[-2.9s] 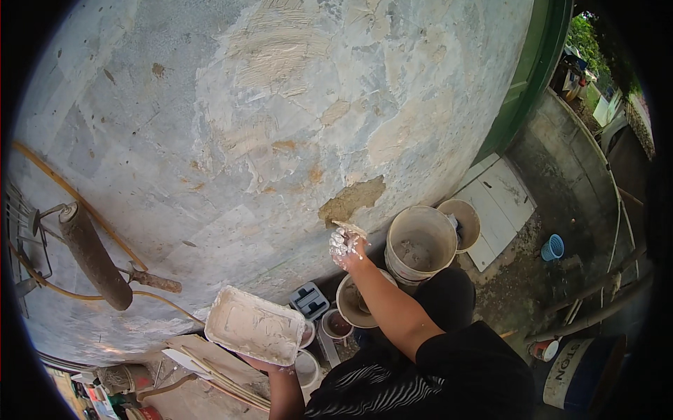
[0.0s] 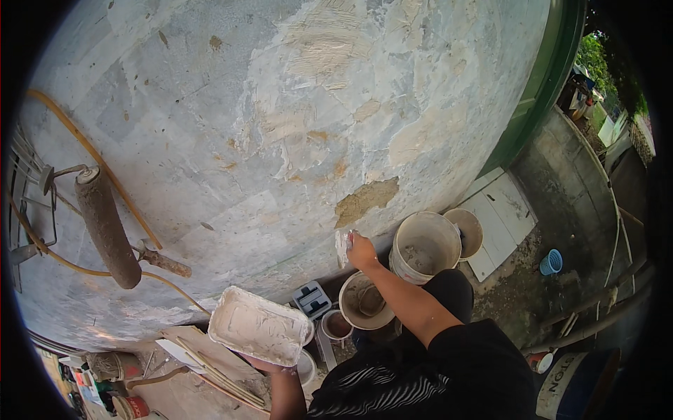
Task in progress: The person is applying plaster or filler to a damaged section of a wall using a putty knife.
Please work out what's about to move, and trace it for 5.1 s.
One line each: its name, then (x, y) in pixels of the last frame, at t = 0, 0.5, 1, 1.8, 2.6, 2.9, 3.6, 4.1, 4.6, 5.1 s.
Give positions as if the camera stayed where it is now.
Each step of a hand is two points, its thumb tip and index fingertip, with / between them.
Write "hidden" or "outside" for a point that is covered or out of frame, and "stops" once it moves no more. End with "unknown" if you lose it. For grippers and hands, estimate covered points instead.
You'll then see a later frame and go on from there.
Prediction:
rectangular white plaster tray: hidden hidden (262, 321) (260, 324) (266, 319) hidden hidden hidden hidden (282, 300)
red-handled putty knife: (344, 246) (343, 246) (346, 264) (354, 228) (365, 215) (351, 225) (379, 209) (380, 207) (390, 212) (375, 211)
right hand: (350, 247)/(352, 241) (348, 248)/(350, 243) (353, 251)/(349, 244) (364, 232)/(367, 219) (373, 216)/(378, 204) (366, 234)/(370, 222) (375, 213)/(375, 210) (374, 217)/(374, 213) (399, 212)/(397, 208) (377, 218)/(375, 223)

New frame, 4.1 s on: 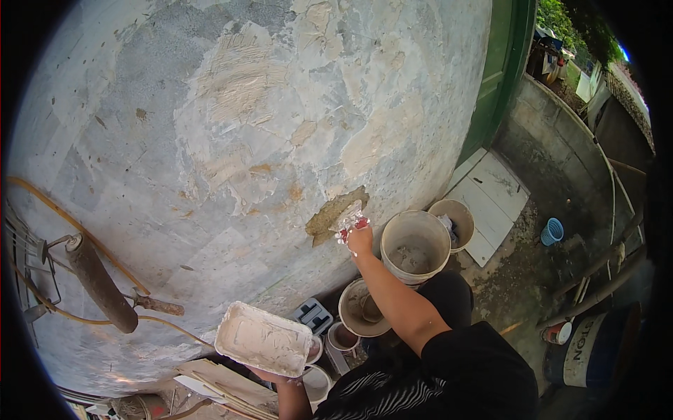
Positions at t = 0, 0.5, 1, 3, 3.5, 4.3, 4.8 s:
rectangular white plaster tray: hidden hidden (267, 325) hidden hidden (252, 349) (254, 342)
red-handled putty knife: (352, 218) (364, 221) (349, 223) (339, 241) (339, 234) (368, 254) (337, 232)
right hand: (348, 229)/(347, 225) (373, 219)/(370, 216) (352, 229)/(351, 235) (334, 246)/(336, 242) (334, 243)/(343, 235) (369, 244)/(372, 242) (331, 235)/(333, 235)

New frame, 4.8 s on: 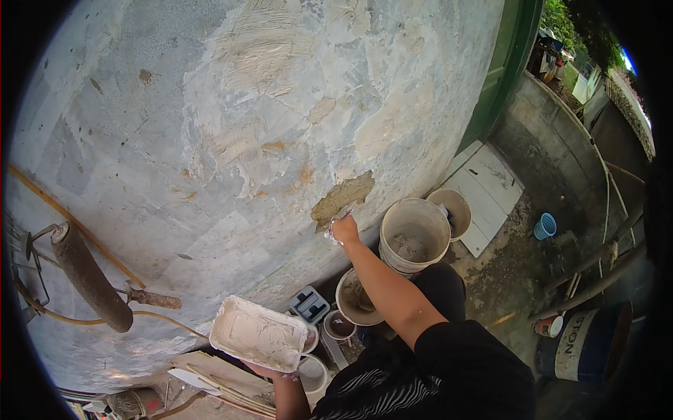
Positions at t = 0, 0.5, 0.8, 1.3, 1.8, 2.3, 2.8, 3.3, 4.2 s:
rectangular white plaster tray: (259, 335) (256, 337) (257, 332) (256, 340) (260, 336) (260, 337) (260, 337) (257, 343) (274, 335)
red-handled putty knife: (340, 217) (353, 225) (347, 215) (362, 224) (364, 198) (365, 200) (383, 217) (351, 214) (358, 203)
right hand: (334, 220)/(336, 221) (348, 225)/(347, 225) (340, 218)/(340, 221) (354, 230)/(357, 229) (355, 210)/(362, 207) (358, 216)/(365, 208) (370, 222)/(370, 221) (351, 210)/(346, 212) (353, 203)/(350, 202)

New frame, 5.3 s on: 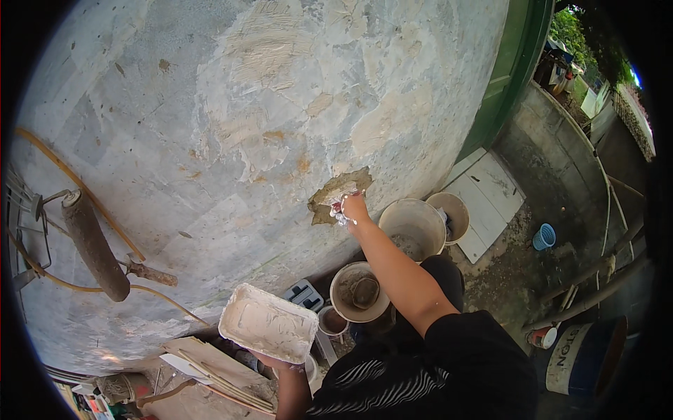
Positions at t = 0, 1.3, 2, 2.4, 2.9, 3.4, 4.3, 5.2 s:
red-handled putty knife: (343, 197) (359, 200) (340, 196) (342, 193) (342, 198) (332, 203) (365, 211) (349, 196)
right hand: (340, 195)/(337, 195) (353, 204)/(351, 200) (337, 195)/(335, 195) (338, 192)/(336, 193) (334, 201)/(332, 203) (324, 209)/(330, 205) (351, 216)/(353, 217) (344, 202)/(345, 203)

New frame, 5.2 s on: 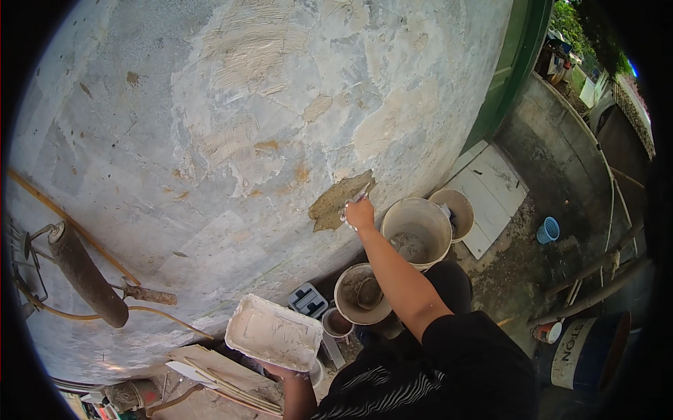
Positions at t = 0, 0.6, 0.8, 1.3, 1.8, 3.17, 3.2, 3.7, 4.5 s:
red-handled putty knife: (356, 197) (347, 217) (355, 218) (332, 230) (352, 230) (333, 227) (329, 230) (344, 223) (343, 227)
right hand: (352, 204)/(353, 205) (346, 223)/(351, 221) (347, 227)/(350, 227) (329, 231)/(327, 233) (348, 228)/(344, 230) (332, 220)/(329, 224) (330, 222)/(327, 226) (337, 222)/(336, 224) (342, 229)/(339, 227)

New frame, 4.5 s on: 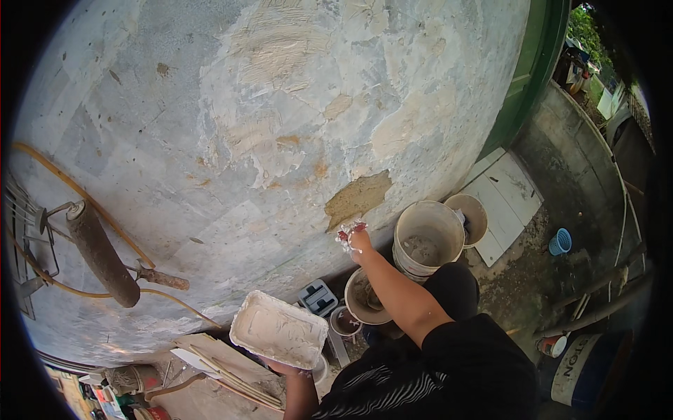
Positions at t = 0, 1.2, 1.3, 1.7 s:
red-handled putty knife: (350, 229) (368, 205) (358, 199) (360, 200)
right hand: (348, 231)/(346, 229) (361, 210)/(361, 206) (351, 209)/(350, 204) (352, 210)/(350, 206)

